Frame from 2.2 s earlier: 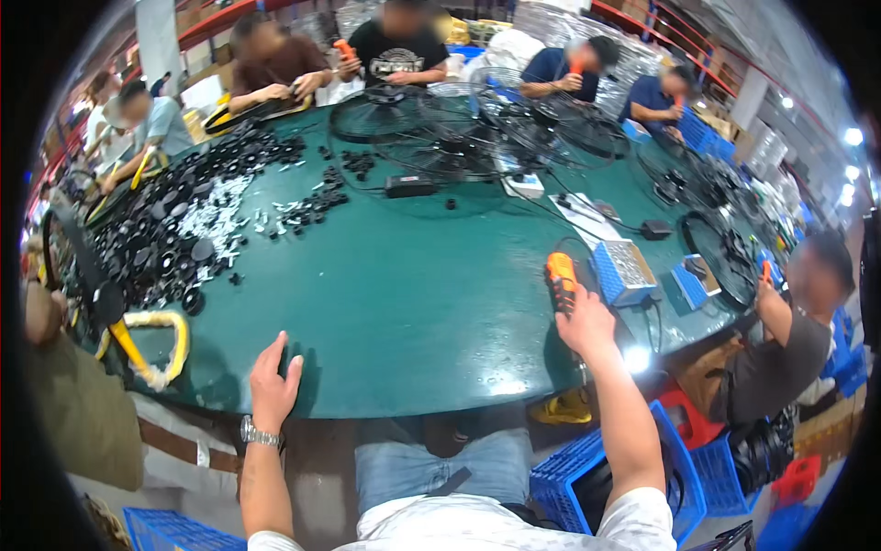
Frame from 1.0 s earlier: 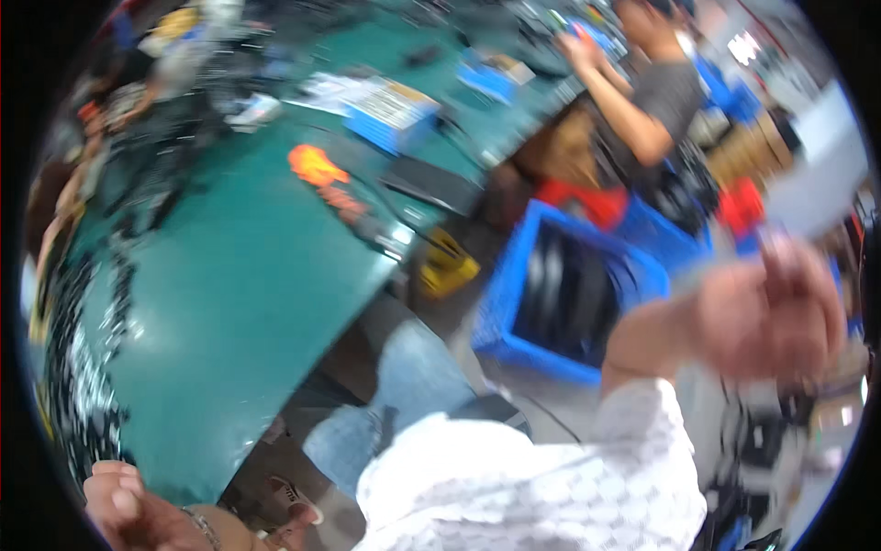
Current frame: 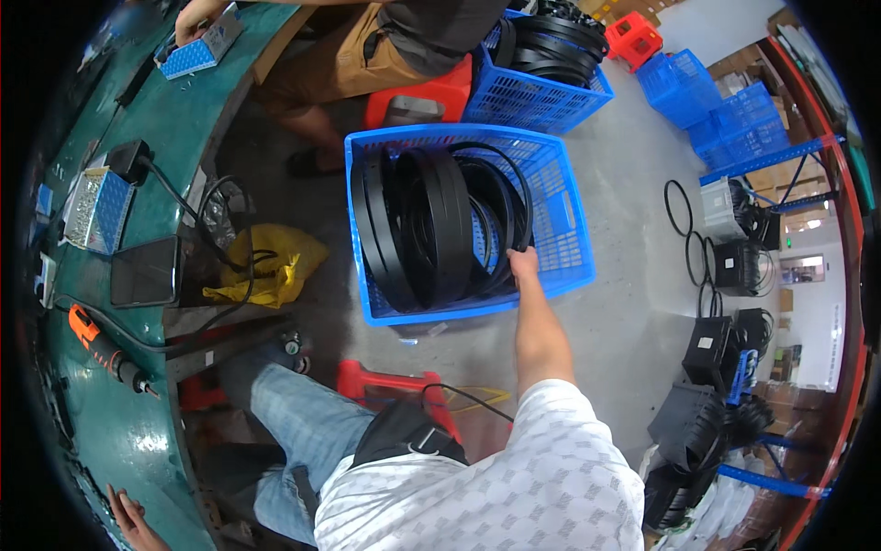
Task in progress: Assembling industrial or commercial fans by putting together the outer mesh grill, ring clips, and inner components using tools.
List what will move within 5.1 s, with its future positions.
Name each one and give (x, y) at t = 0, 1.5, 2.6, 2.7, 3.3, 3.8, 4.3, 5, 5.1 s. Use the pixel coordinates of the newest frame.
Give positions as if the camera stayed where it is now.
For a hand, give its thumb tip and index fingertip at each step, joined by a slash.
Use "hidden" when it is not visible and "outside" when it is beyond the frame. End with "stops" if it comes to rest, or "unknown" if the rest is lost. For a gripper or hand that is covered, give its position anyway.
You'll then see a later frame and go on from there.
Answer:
large black plastic ring: (475, 218) hidden (414, 192) (416, 188) outside (144, 541) (174, 533) (164, 518) (162, 518)
left hand: (117, 496)/(106, 483) (206, 548)/(187, 540) outside/(183, 537) (198, 549)/(181, 532) (208, 541)/(183, 524) outside outside outside outside
right hand: (507, 250)/(518, 247) (394, 229)/(412, 197) (475, 167)/(485, 142) (493, 165)/(505, 135) unknown

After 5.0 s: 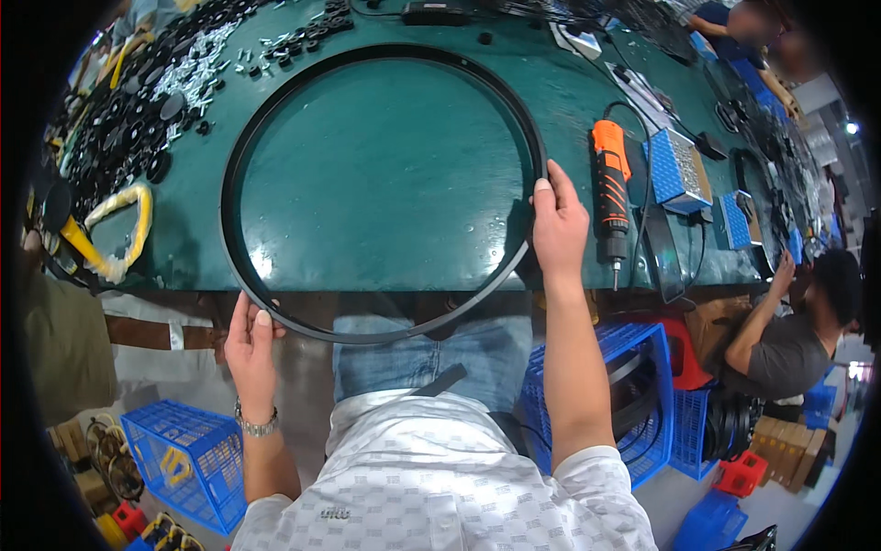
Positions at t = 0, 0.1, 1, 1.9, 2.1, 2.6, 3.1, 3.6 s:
large black plastic ring: (383, 193) (385, 192) (372, 188) (379, 161) (380, 161) (396, 153) (381, 154) (365, 152)
left hand: (264, 315)/(254, 286) (263, 312)/(254, 284) (254, 301)/(244, 282) (252, 236)/(241, 212) (249, 238)/(242, 213) (241, 241)/(237, 217) (248, 246)/(247, 222) (256, 240)/(246, 215)
right hand: (543, 183)/(549, 168) (542, 184)/(549, 168) (530, 227)/(539, 195) (521, 218)/(520, 215) (521, 220)/(520, 217) (515, 220)/(514, 219) (515, 223)/(517, 219) (531, 218)/(527, 216)

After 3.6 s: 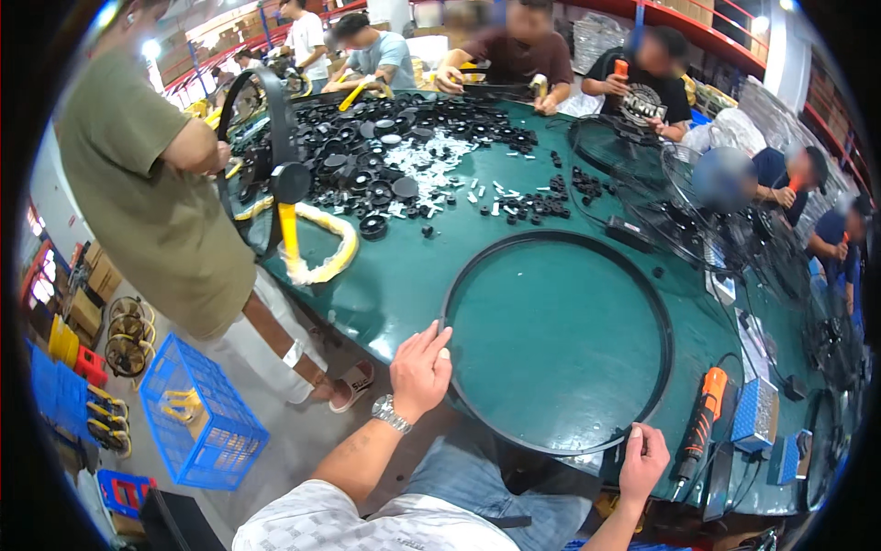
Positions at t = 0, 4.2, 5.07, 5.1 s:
large black plastic ring: (557, 342) (552, 338) (579, 353) (577, 353)
left hand: (445, 353)/(447, 330) (426, 338)/(428, 317) stops

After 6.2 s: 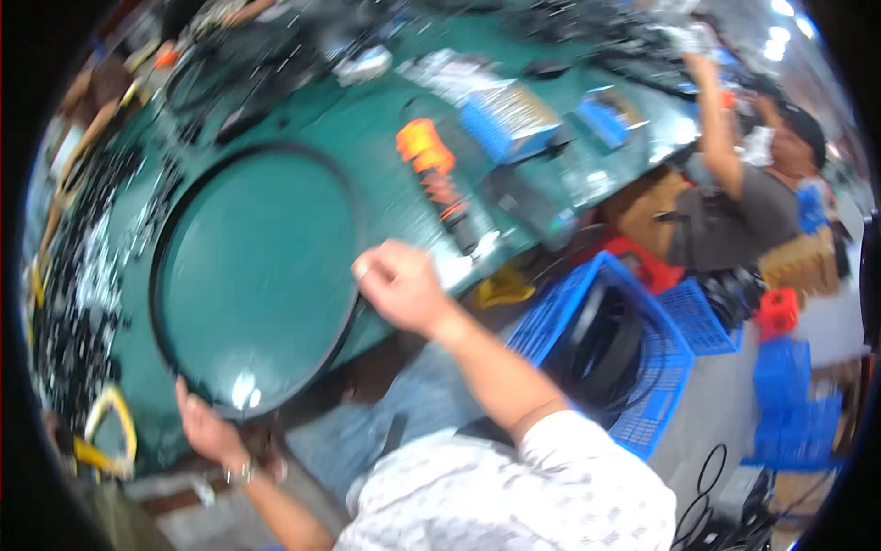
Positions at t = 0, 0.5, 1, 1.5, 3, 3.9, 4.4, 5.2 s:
large black plastic ring: (257, 278) (270, 288) (256, 279) (247, 276) (258, 276) (243, 280) (241, 272) (240, 260)
left hand: (192, 402)/(184, 384) (186, 394)/(176, 375) (187, 395)/(180, 379) (197, 411)/(178, 396) (342, 453)/(344, 455) (277, 442)/(278, 436) (211, 430)/(203, 414) (191, 366)/(178, 348)
right hand: (366, 267)/(368, 270) (365, 259)/(365, 261) (369, 258)/(369, 261) (369, 263)/(367, 260) (394, 269)/(394, 270) (364, 264)/(364, 256) (364, 268)/(364, 262) (372, 254)/(369, 244)

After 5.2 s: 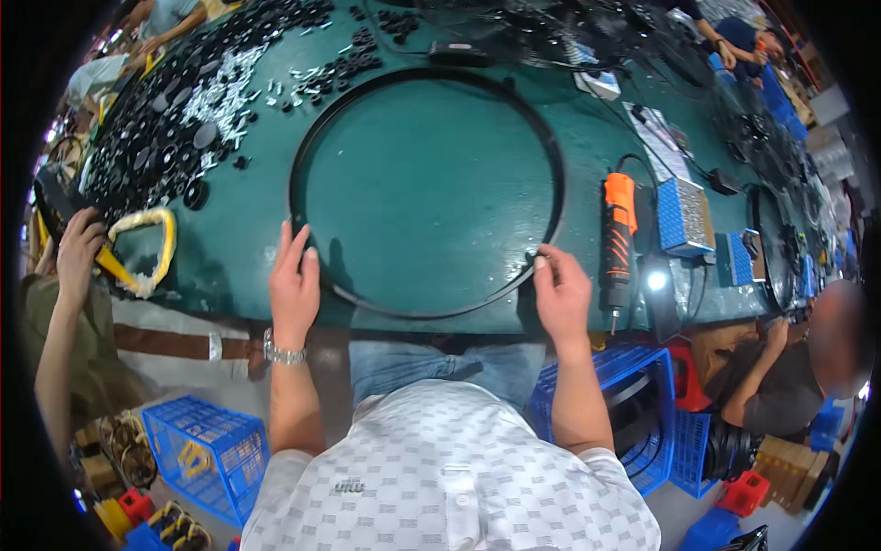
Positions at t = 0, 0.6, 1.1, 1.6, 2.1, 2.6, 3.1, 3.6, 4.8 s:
left hand: (309, 252)/(303, 226) (322, 259)/(317, 236) (320, 262)/(320, 241) (321, 261)/(318, 242) (324, 268)/(320, 272) (326, 271)/(322, 277) (324, 266)/(321, 270) (324, 266)/(320, 269) (287, 258)/(279, 238)

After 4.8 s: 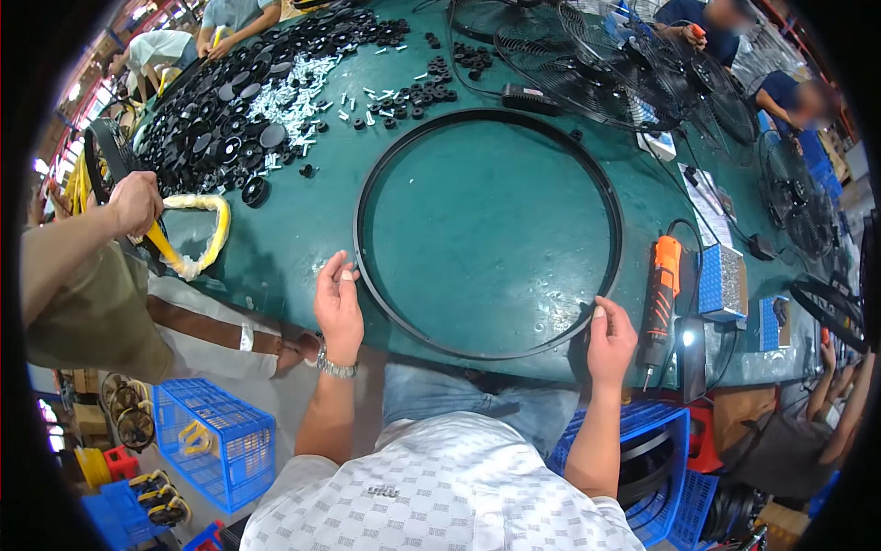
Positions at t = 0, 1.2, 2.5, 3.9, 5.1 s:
large black plastic ring: (489, 234) (488, 231) (485, 229) (467, 210) (498, 252)
black fan grille with motor and bracket: (830, 309) (711, 207) (721, 192) (284, 112) (268, 111)
left hand: (345, 274)/(340, 253) (357, 257)/(343, 245) (367, 256)/(352, 240) (390, 313)/(389, 285) (376, 308)/(375, 301)
right hand: (601, 312)/(599, 301) (607, 326)/(635, 301) (800, 179)/(796, 175) (337, 64)/(333, 69) (556, 377)/(566, 359)

